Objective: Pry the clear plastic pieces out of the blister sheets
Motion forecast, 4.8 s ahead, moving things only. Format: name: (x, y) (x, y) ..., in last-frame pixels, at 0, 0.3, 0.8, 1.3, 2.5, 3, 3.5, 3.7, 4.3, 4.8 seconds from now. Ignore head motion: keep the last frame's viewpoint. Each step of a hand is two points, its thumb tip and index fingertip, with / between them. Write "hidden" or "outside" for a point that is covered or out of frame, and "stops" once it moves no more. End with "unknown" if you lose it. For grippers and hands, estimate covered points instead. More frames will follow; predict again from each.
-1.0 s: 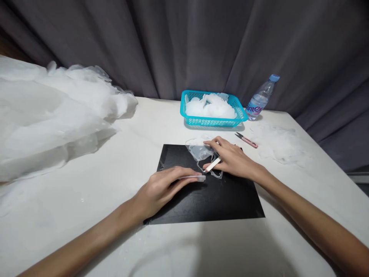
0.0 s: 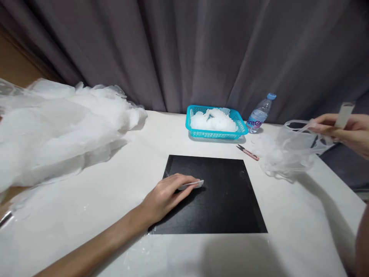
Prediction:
white flat blade tool: (344, 115) (320, 128) (207, 187) (211, 180) (214, 175) (215, 183) (213, 186) (219, 183) (217, 180) (220, 175)
small clear square plastic piece: (193, 185) (193, 182) (194, 185) (190, 184) (192, 175) (197, 186) (197, 180) stops
translucent plastic offcut with holes: (297, 146) (300, 150) (286, 158) stops
left hand: (193, 188)/(199, 182) (192, 185)/(196, 181) (192, 179)/(187, 180) (192, 181)/(192, 180) (192, 172)/(190, 173) (196, 180)/(197, 182) (193, 175)/(193, 181) (191, 171)/(190, 177) (194, 173)/(190, 178) (193, 171)/(191, 181)
right hand: (318, 127)/(311, 130) (308, 128)/(316, 133) (204, 191)/(199, 183) (203, 180)/(198, 173) (203, 177)/(204, 176) (203, 179)/(203, 178) (203, 189)/(201, 172) (205, 182)/(204, 174) (206, 179)/(202, 173) (207, 174)/(203, 168)

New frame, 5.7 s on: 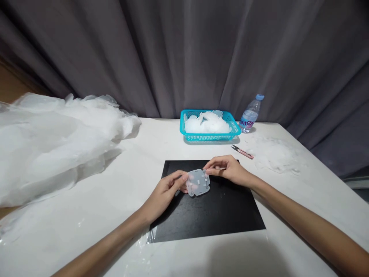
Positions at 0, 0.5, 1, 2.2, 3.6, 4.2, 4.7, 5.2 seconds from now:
white flat blade tool: (222, 151) (225, 127) (224, 163) (223, 164) (230, 144) (225, 139) (227, 129) (333, 114)
large translucent blister sheet: hidden hidden (52, 148) (52, 188) (176, 152) (186, 157) (200, 163) (195, 185)
left hand: (189, 175)/(193, 180) (181, 170)/(185, 170) (99, 140)/(85, 131) (141, 161)/(149, 147) (136, 110)/(137, 121) (165, 126)/(160, 132) (180, 144)/(180, 152) unknown
right hand: (206, 172)/(204, 170) (224, 130)/(223, 129) (226, 163)/(224, 163) (226, 166)/(223, 165) (215, 132)/(217, 141) (214, 123)/(217, 135) (220, 128)/(229, 139) (271, 135)/(269, 175)

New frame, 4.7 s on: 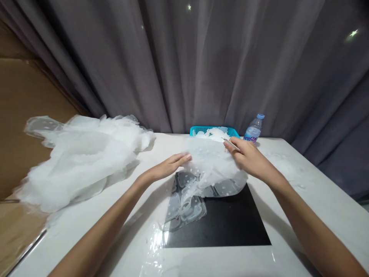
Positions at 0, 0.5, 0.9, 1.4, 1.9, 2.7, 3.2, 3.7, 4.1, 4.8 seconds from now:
white flat blade tool: (232, 145) (305, 140) (234, 168) (239, 166) (243, 168) (252, 181) stops
large translucent blister sheet: (209, 173) (207, 185) (211, 203) (212, 209) (212, 209) (210, 207) stops
pink thread snips: (244, 164) (244, 164) (244, 164) (244, 164) (244, 164) (244, 164) (246, 160) (218, 169) (214, 175) (210, 174)
right hand: (225, 144)/(234, 154) (253, 155)/(258, 182) (233, 174)/(235, 177) (242, 177)/(246, 181) (239, 175)/(248, 180) (246, 166)/(254, 169) (249, 158)/(250, 162) (215, 170)/(217, 173) (212, 180)/(213, 182) (208, 179)/(209, 180)

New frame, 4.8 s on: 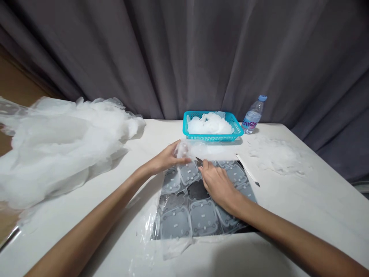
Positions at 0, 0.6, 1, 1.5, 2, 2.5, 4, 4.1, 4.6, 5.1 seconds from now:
pink thread snips: (202, 165) (200, 165) (199, 166) (200, 165) (201, 160) (201, 158) (199, 154) (199, 154) (203, 159) (201, 152)
left hand: (194, 160)/(191, 148) (194, 161)/(192, 150) (192, 160)/(191, 151) (192, 159)/(192, 150) (194, 163)/(193, 157) (194, 153)/(191, 153) (193, 151)/(189, 156) (194, 152)/(190, 156) (194, 152)/(190, 155) (198, 156)/(193, 162)
right hand: (201, 169)/(203, 170) (201, 169)/(202, 169) (200, 170)/(201, 170) (199, 170)/(200, 170) (199, 165)/(200, 165) (199, 165)/(200, 165) (199, 160)/(199, 160) (201, 161)/(199, 158) (202, 165)/(202, 165) (204, 164)/(199, 156)

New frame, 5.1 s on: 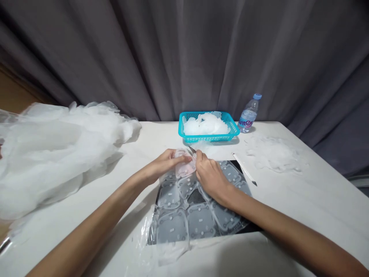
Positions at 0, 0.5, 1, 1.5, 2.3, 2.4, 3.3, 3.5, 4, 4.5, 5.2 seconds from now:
pink thread snips: (195, 154) (193, 153) (202, 157) (203, 170) (207, 193) (206, 193) (198, 186) (198, 186) (198, 185) (195, 181) (213, 186)
left hand: (193, 158)/(189, 164) (193, 159)/(191, 163) (175, 153)/(165, 159) (170, 161)/(164, 157) (186, 186)/(184, 180) (186, 186)/(184, 180) (186, 186)/(180, 180) (186, 186)/(180, 180) (185, 187)/(179, 181) (186, 187)/(179, 181) (180, 186)/(178, 180)
right hand: (200, 166)/(196, 158) (198, 160)/(195, 158) (201, 162)/(204, 163) (202, 174)/(206, 174) (207, 198)/(211, 199) (206, 198)/(210, 199) (199, 191)/(201, 184) (204, 192)/(201, 181) (202, 193)/(203, 180) (199, 188)/(199, 174) (213, 194)/(212, 179)

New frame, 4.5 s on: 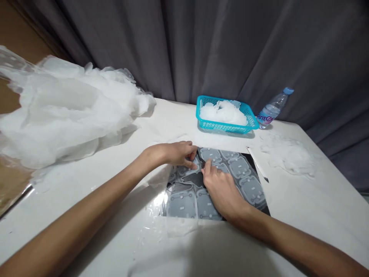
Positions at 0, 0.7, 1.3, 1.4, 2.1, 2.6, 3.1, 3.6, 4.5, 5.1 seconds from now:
large translucent blister sheet: (206, 186) (208, 184) (211, 184) (211, 184) (211, 184) stops
pink thread snips: (205, 165) (223, 171) (226, 175) (226, 173) (239, 189) (251, 242) (232, 226) (228, 224) (224, 222) (221, 227)
left hand: (196, 168)/(189, 161) (191, 166)/(189, 160) (213, 195)/(204, 184) (213, 194)/(203, 184) (205, 192)/(208, 185) (215, 195)/(208, 187) (217, 185)/(207, 182) (215, 194)/(212, 182) (210, 197)/(219, 178) (208, 197)/(219, 175)
right hand: (209, 172)/(209, 159) (223, 179)/(223, 165) (225, 178)/(222, 169) (226, 176)/(223, 166) (238, 190)/(233, 181) (254, 236)/(247, 260) (242, 224)/(218, 223) (232, 219)/(217, 231) (230, 217)/(219, 235) (230, 227)/(208, 233)

